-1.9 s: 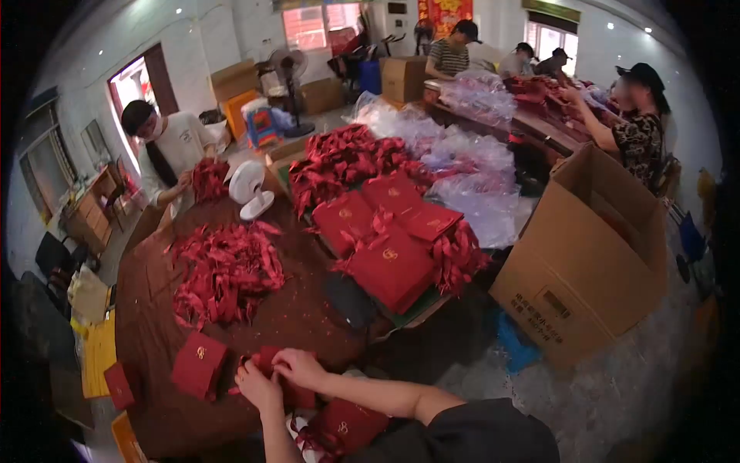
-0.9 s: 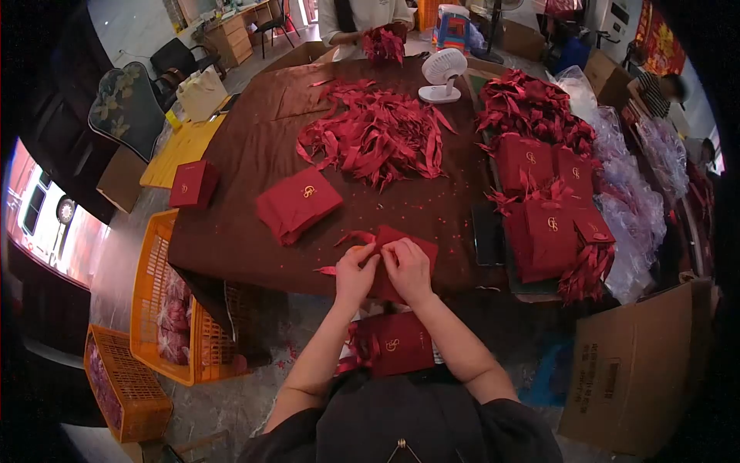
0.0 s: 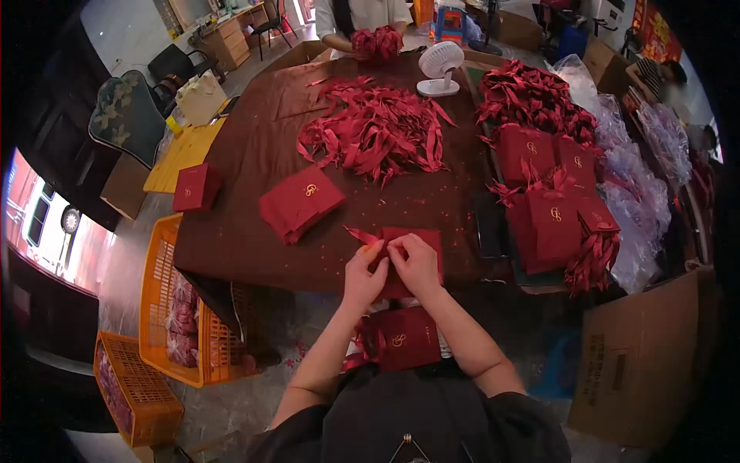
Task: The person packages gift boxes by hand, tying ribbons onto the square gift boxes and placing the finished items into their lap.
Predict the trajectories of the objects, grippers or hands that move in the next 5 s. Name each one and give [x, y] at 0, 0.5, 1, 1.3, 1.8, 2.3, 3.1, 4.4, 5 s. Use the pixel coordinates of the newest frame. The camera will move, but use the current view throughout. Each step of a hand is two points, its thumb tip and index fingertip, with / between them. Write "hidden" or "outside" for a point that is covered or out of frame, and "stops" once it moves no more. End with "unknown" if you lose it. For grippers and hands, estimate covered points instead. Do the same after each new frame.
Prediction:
flat red gift box with gold logo: [409, 259] [400, 266] [399, 244] [408, 243] [409, 242] [408, 239] [411, 241] [407, 234] [408, 233]
red satin ribbon: [364, 236] [373, 227] [384, 217] [405, 236] [408, 234] [385, 219] [382, 218] [372, 216] [387, 226]
left hand: [382, 258]/[380, 241] [379, 246]/[379, 240] [356, 236]/[345, 220] [388, 264]/[370, 244] [387, 262]/[368, 240] [381, 260]/[370, 244] [378, 258]/[372, 243] [373, 254]/[373, 245] [366, 248]/[365, 244]
right hand: [393, 249]/[395, 246] [396, 247]/[398, 231] [403, 241]/[410, 219] [454, 263]/[439, 253] [433, 275]/[433, 266] [390, 248]/[393, 244] [384, 253]/[385, 250] [389, 250]/[387, 245] [401, 249]/[409, 221]

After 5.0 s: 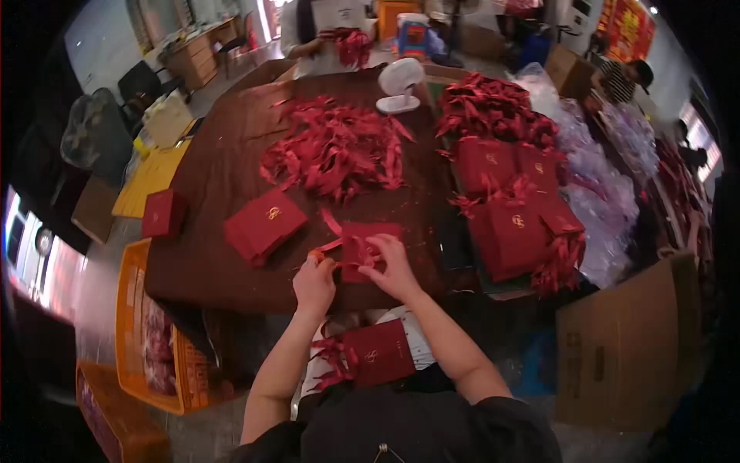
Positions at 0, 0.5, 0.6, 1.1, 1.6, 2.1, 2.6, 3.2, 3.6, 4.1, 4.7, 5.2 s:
flat red gift box with gold logo: [371, 251] [375, 248] [376, 247] [383, 270] [379, 358] [378, 352] stops
flat red gift box with gold logo: [267, 221] [267, 221] [267, 221] [267, 221] [267, 221] [265, 221] [316, 261] [339, 277] [341, 276] [345, 262] [348, 268] [347, 271]
red satin ribbon: [350, 245] [337, 244] [340, 243] [348, 265] [326, 341] [334, 358] stops
red satin ribbon: hidden hidden hidden hidden hidden hidden [343, 180] [404, 213] [408, 217] [410, 218] [402, 238] [409, 243]
left hand: [330, 268]/[329, 264] [326, 277]/[323, 256] [327, 264]/[323, 243] [321, 250]/[316, 236] [354, 380]/[362, 354] [276, 246]/[257, 222] [300, 293]/[307, 277] [332, 276]/[300, 260] [333, 275]/[302, 260] [325, 281]/[323, 268] [343, 264]/[319, 244] [333, 260]/[315, 248]
right hand: [365, 267]/[371, 240] [362, 289]/[360, 254] [368, 293]/[365, 248] [386, 308]/[374, 276] [376, 364]/[371, 346] [324, 194]/[313, 185] [346, 207]/[343, 201] [374, 266]/[368, 244] [383, 274]/[385, 269] [391, 258]/[393, 254] [362, 267]/[362, 263] [364, 261]/[367, 257]

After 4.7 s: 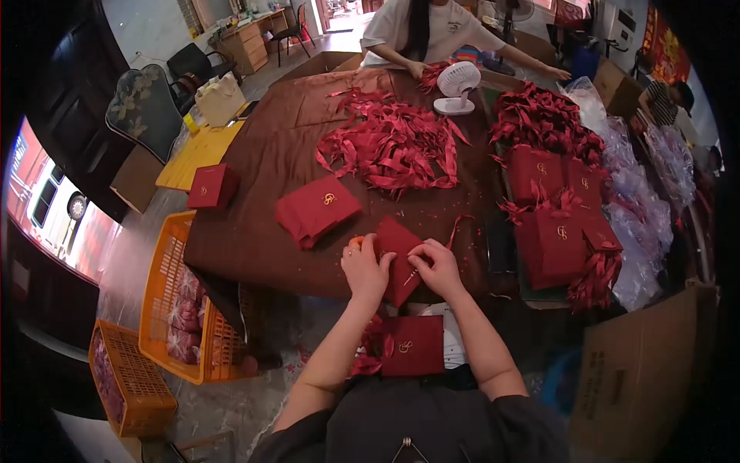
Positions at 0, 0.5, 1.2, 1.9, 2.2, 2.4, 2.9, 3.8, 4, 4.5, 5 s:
flat red gift box with gold logo: [397, 259] [397, 261] [403, 261] [409, 264] [409, 266] [410, 271] [408, 275] [412, 267] [414, 268] [413, 265] [415, 253]
red satin ribbon: [453, 235] [460, 240] [457, 250] [456, 252] [456, 251] [457, 251] [456, 253] [407, 251] [411, 257] [417, 251] [397, 236]
left hand: [394, 255]/[373, 232] [385, 249]/[369, 236] [383, 257]/[376, 245] [389, 264]/[385, 250] [389, 267]/[386, 248] [388, 268]/[386, 249] [384, 259]/[382, 252] [395, 283]/[383, 266] [394, 284]/[382, 267] [393, 281]/[379, 263] [398, 275]/[376, 256]
right hand: [412, 259]/[413, 255] [416, 253]/[419, 249] [393, 255]/[394, 250] [396, 256]/[398, 254] [398, 258]/[400, 253] [398, 258]/[400, 254] [400, 264]/[402, 241] [459, 274]/[468, 262] [463, 275]/[466, 272] [453, 244]/[452, 236] [424, 254]/[417, 243]

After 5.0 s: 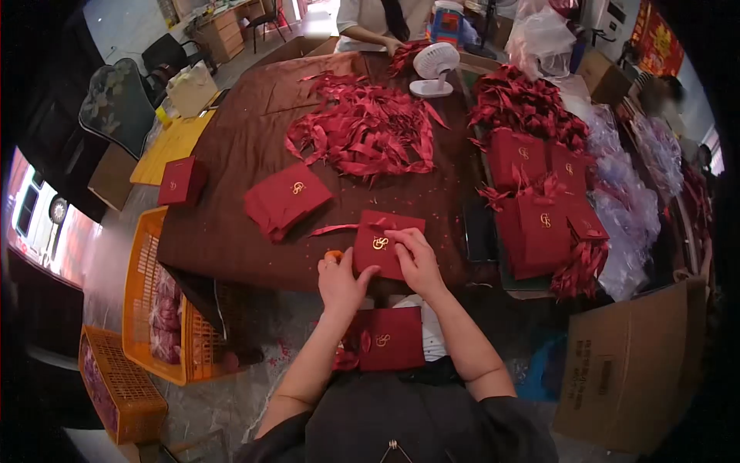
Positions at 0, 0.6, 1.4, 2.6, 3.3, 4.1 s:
flat red gift box with gold logo: [388, 244] [390, 239] [391, 251] [386, 235] [364, 245] [378, 246]
red satin ribbon: [368, 227] [368, 224] [374, 234] [368, 229] [318, 233] [336, 224]
left hand: [372, 267]/[348, 248] [369, 268]/[352, 253] [360, 267]/[354, 257] [354, 259]/[350, 256] [289, 257]/[287, 251] [331, 241]/[321, 220]
right hand: [398, 245]/[390, 234] [376, 259]/[370, 251] [367, 266]/[367, 263] [379, 257]/[400, 234] [413, 282]/[409, 270] [389, 242]/[394, 220]

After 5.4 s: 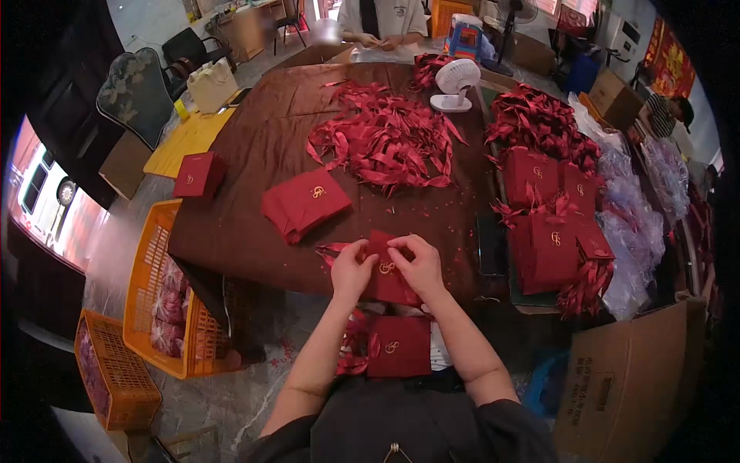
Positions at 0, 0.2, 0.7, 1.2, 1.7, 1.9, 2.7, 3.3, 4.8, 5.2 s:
flat red gift box with gold logo: [393, 269] [398, 267] [402, 269] [412, 275] [413, 274] [413, 274] [414, 259] [416, 263] [412, 262] [414, 257]
red satin ribbon: [335, 251] [336, 252] [356, 254] [369, 253] [372, 244] [380, 253] [377, 244] [387, 250] [382, 243] [379, 242]
left hand: [376, 257]/[364, 243] [375, 258]/[365, 248] [382, 266]/[376, 249] [382, 269]/[381, 249] [378, 256]/[379, 246] [379, 255]/[378, 249] [383, 274]/[375, 258] [380, 282]/[375, 260] [382, 274]/[378, 267] [381, 273]/[377, 263]
right hand: [394, 251]/[392, 242] [384, 252]/[386, 247] [387, 263]/[387, 257] [390, 257]/[393, 255] [394, 256]/[399, 245] [396, 257]/[401, 245] [402, 291]/[391, 280] [402, 301]/[400, 295] [386, 283]/[386, 277] [397, 273]/[398, 267]

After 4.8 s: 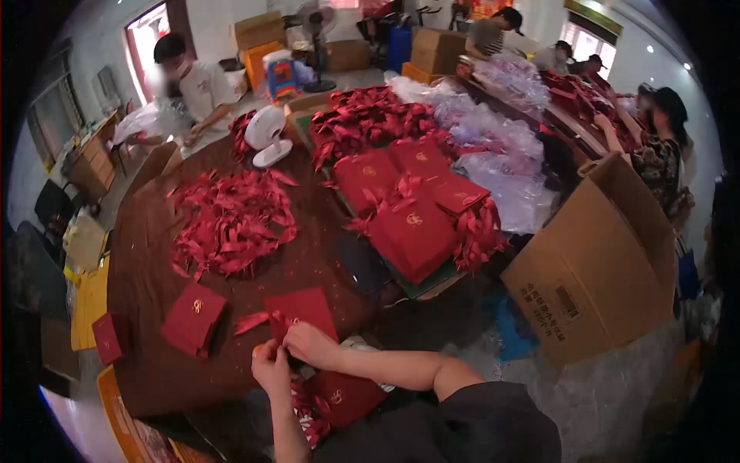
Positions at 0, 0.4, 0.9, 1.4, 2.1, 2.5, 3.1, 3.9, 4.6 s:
flat red gift box with gold logo: [301, 321] [298, 316] [298, 316] [293, 314] [293, 313] [292, 315] [288, 318] [326, 381] [335, 400]
red satin ribbon: [266, 321] [264, 320] [263, 321] [260, 323] [262, 318] [267, 321] [259, 323] [280, 396] [299, 420]
left hand: [282, 345]/[276, 341] [281, 345]/[275, 338] [282, 346]/[276, 338] [279, 344]/[274, 336] [272, 340]/[270, 330] [275, 347]/[272, 338] [270, 346]/[268, 339] [323, 405]/[314, 382] [209, 341]/[192, 327]
right hand: [291, 350]/[288, 345] [292, 338]/[289, 333] [289, 341]/[287, 337] [287, 338]/[273, 330] [289, 333]/[286, 327] [288, 338]/[289, 334] [290, 343]/[283, 322] [353, 408]/[326, 392] [302, 236]/[305, 232]

